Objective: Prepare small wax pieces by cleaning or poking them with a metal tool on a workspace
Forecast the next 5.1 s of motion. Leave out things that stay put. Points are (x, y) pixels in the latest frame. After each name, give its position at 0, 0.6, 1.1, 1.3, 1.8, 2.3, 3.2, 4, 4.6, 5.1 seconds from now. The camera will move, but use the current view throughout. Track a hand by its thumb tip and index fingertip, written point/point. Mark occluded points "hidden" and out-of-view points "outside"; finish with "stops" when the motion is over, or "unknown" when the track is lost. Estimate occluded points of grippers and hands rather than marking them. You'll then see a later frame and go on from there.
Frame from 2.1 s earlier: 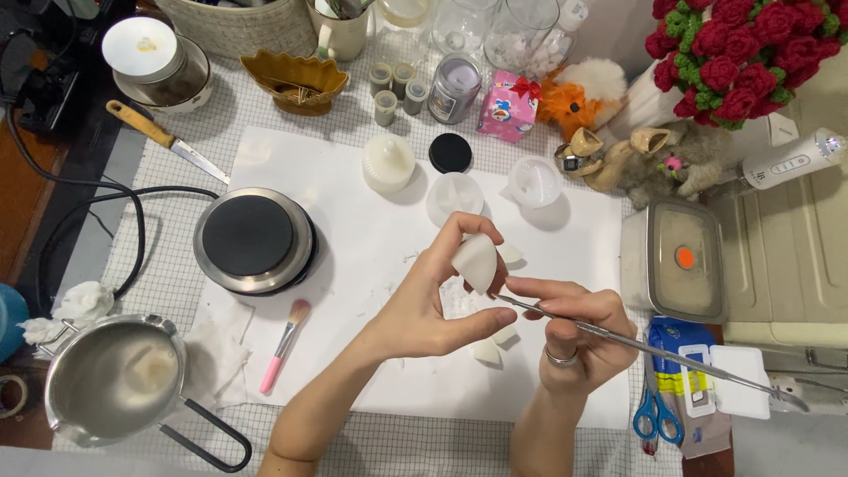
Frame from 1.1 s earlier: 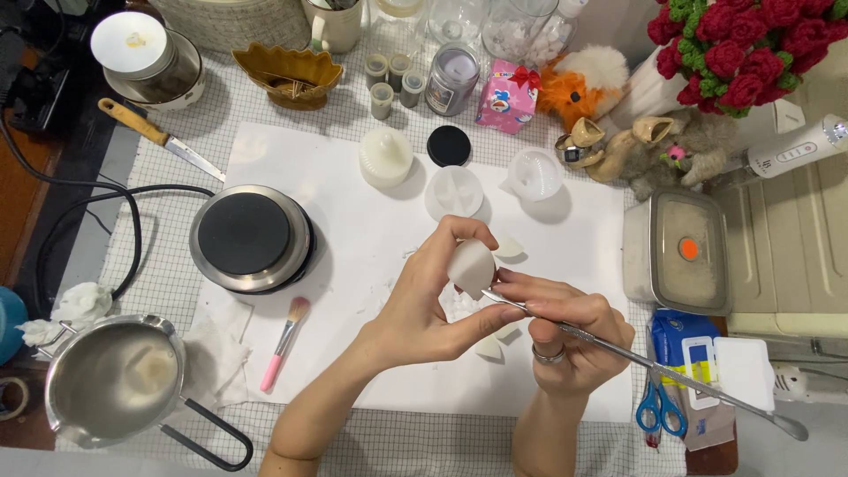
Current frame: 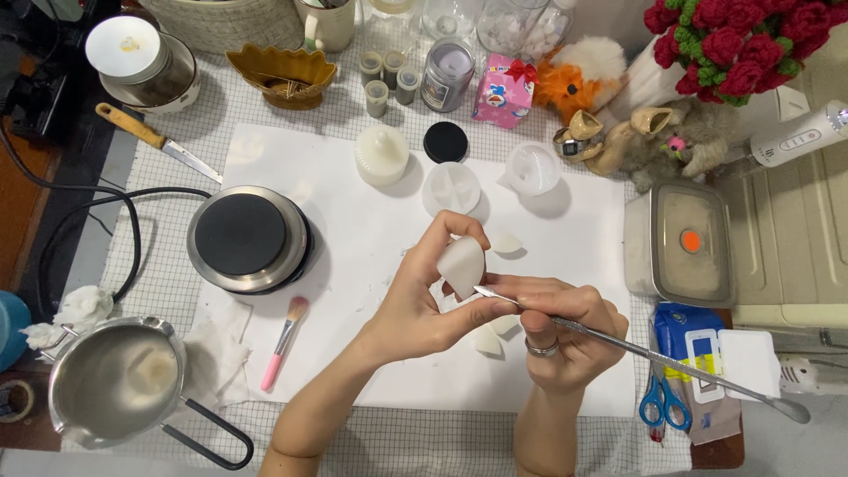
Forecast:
white wedge-shaped wax piece: (462, 266) (467, 272) (476, 275) (475, 272) (472, 269) (476, 262) (472, 274) (472, 293) stops
long metal carving tool: (643, 351) (628, 320) (647, 343) (650, 346) (642, 348) (647, 341) (605, 370) (637, 357) (651, 358) (650, 361)
left hand: (515, 302)/(480, 257) (507, 316)/(500, 262) (504, 316)/(514, 262) (487, 305)/(510, 255) (465, 299)/(495, 261) (495, 289)/(485, 250) (515, 315)/(497, 277) (514, 324)/(498, 306) stops
right hand: (533, 316)/(527, 302) (534, 319)/(527, 300) (551, 327)/(543, 306) (551, 329)/(539, 309) (537, 320)/(527, 306) (559, 303)/(559, 284) (524, 311)/(523, 293) (542, 319)/(528, 298) (544, 318)/(529, 306) (545, 322)/(525, 314)

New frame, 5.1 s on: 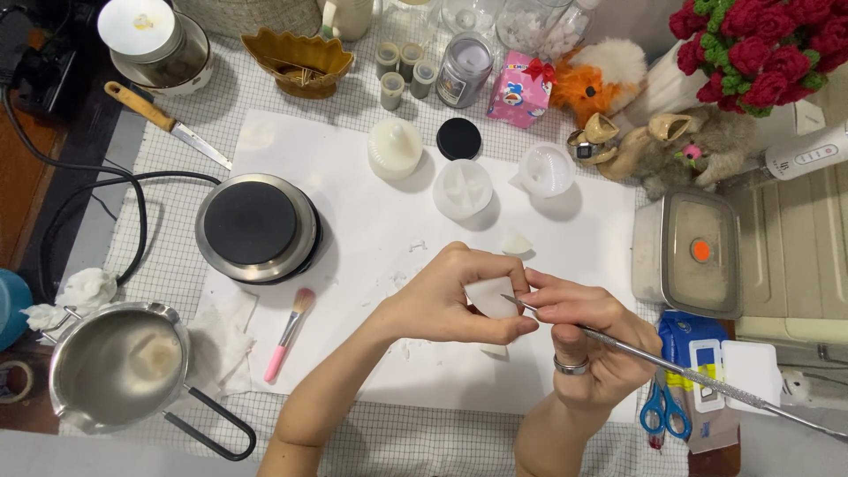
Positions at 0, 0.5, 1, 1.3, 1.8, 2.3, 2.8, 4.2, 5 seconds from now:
long metal carving tool: (676, 368) (680, 359) (673, 356) (674, 353) (677, 337) (673, 332) (673, 329) (674, 326) (666, 317)
left hand: (528, 321)/(513, 311) (531, 326)/(513, 313) (526, 328)/(508, 315) (523, 332)/(503, 322) (518, 340)/(503, 329) (514, 331)/(500, 316) (511, 332)/(500, 317) (506, 321)/(487, 307) (502, 317)/(481, 305)
right hand: (568, 324)/(545, 315) (576, 329)/(552, 317) (562, 318)/(541, 308) (562, 325)/(538, 313) (569, 333)/(542, 323) (568, 313)/(540, 311) (559, 315)/(537, 312) stops

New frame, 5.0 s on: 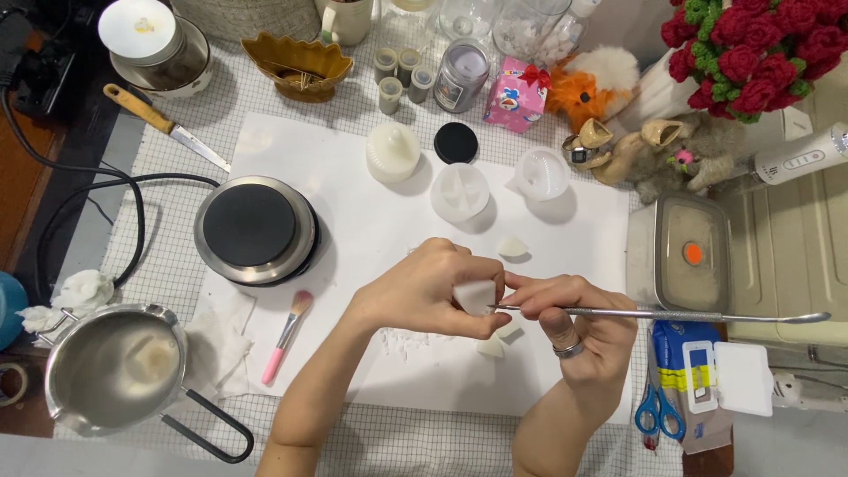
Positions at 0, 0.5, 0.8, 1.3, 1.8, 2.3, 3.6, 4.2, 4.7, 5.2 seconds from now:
white wedge-shaped wax piece: (474, 295) (474, 292) (476, 274) (484, 261) stops
long metal carving tool: (659, 314) (659, 311) (666, 317) (665, 328) (649, 326) (631, 331) (633, 347) (640, 355) (616, 333) (612, 331)
left hand: (500, 317)/(479, 304) (502, 316)/(489, 305) (517, 293)/(502, 276) (534, 285)/(512, 255) (529, 277)/(503, 245) (528, 281)/(504, 243) (526, 287)/(509, 239) (527, 285)/(509, 238) (522, 273)/(500, 232) (523, 277)/(502, 237)
right hand: (551, 310)/(525, 312) (556, 315)/(527, 313) (560, 299)/(535, 295) (565, 285)/(539, 279) (563, 280)/(534, 276) (553, 293)/(528, 279) (550, 300)/(533, 286) (557, 305)/(545, 288) (549, 289)/(535, 277) (546, 288)/(529, 278)

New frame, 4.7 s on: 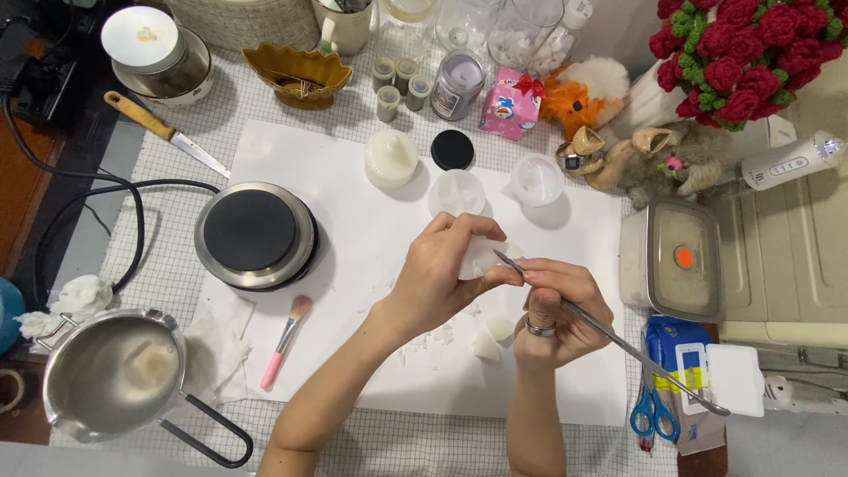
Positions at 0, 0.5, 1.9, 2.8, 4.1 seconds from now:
white wedge-shaped wax piece: (480, 258) (482, 259) (508, 256) (497, 252) (497, 264)
long metal carving tool: (610, 334) (606, 331) (651, 338) (623, 332) (631, 326)
left hand: (518, 276)/(497, 237) (519, 280)/(498, 242) (501, 272)/(531, 244) (480, 249)/(515, 228) (485, 262)/(516, 238)
right hand: (545, 291)/(530, 280) (541, 290)/(525, 281) (574, 295)/(555, 279) (561, 293)/(537, 278) (584, 301)/(555, 283)

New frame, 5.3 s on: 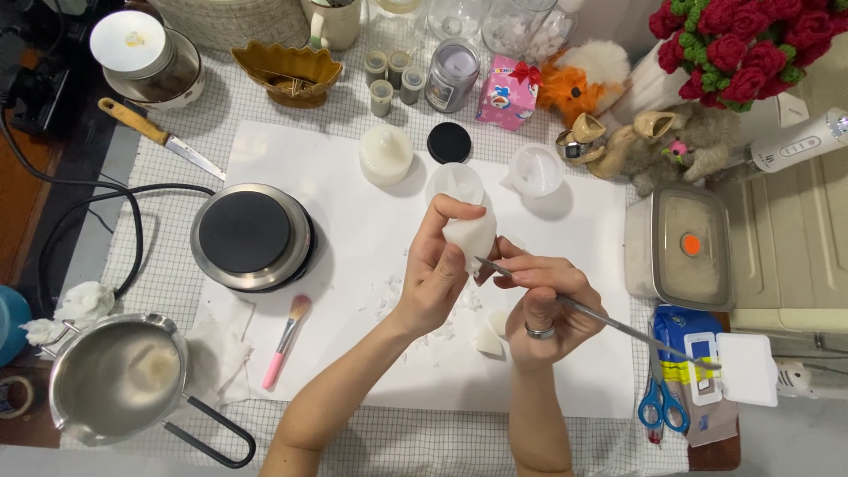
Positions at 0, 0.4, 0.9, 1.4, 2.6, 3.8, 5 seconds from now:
white wedge-shaped wax piece: (470, 238) (486, 255) (479, 251) (499, 276) (447, 234) (480, 268) (493, 271)
long metal carving tool: (598, 315) (617, 309) (600, 306) (641, 308) (570, 320) (665, 338) (671, 348)
left hand: (453, 246)/(479, 217) (470, 257)/(500, 230) (466, 266)/(490, 227) (483, 281)/(514, 252) (447, 258)/(446, 194) (520, 270)/(525, 267) (524, 297)/(530, 261)
right hand: (550, 293)/(516, 280) (572, 286)/(543, 271) (569, 294)/(530, 288) (610, 301)/(570, 293) (533, 301)/(500, 290) (608, 293)/(562, 296) (619, 303)/(566, 301)

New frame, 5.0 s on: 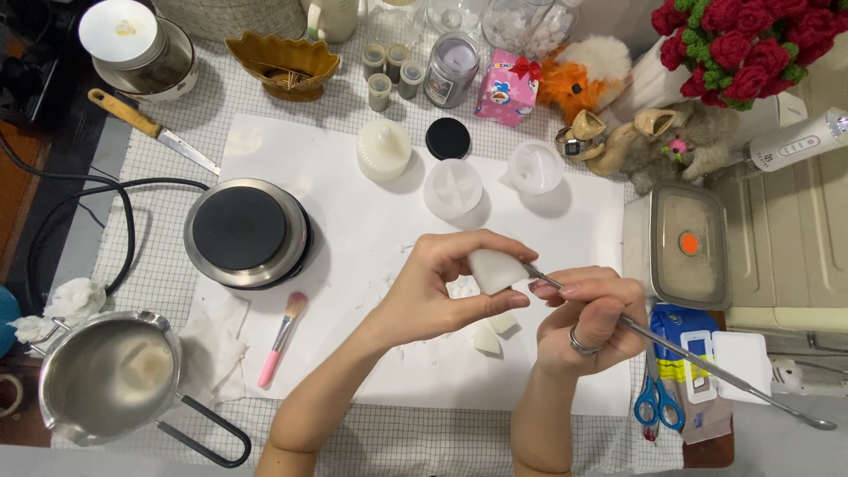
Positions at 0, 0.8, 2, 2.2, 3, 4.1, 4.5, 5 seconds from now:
white wedge-shaped wax piece: (496, 270) (502, 330) (496, 317) (493, 308) (484, 264) (487, 280) stops
long metal carving tool: (674, 348) (681, 341) (672, 401) (672, 399) (604, 337) (661, 374) stops
left hand: (527, 297)/(533, 260) (523, 367)/(523, 329) (532, 343)/(512, 300) (526, 331)/(508, 291) (524, 282)/(527, 244) (531, 330)/(520, 263) (532, 315)/(519, 277) (532, 337)/(517, 265)
right hand: (622, 303)/(568, 300) (610, 321)/(559, 331) (624, 368)/(574, 350) (616, 360)/(566, 342) (566, 304)/(557, 277) (568, 353)/(558, 329) (561, 345)/(556, 327) (563, 359)/(562, 340)

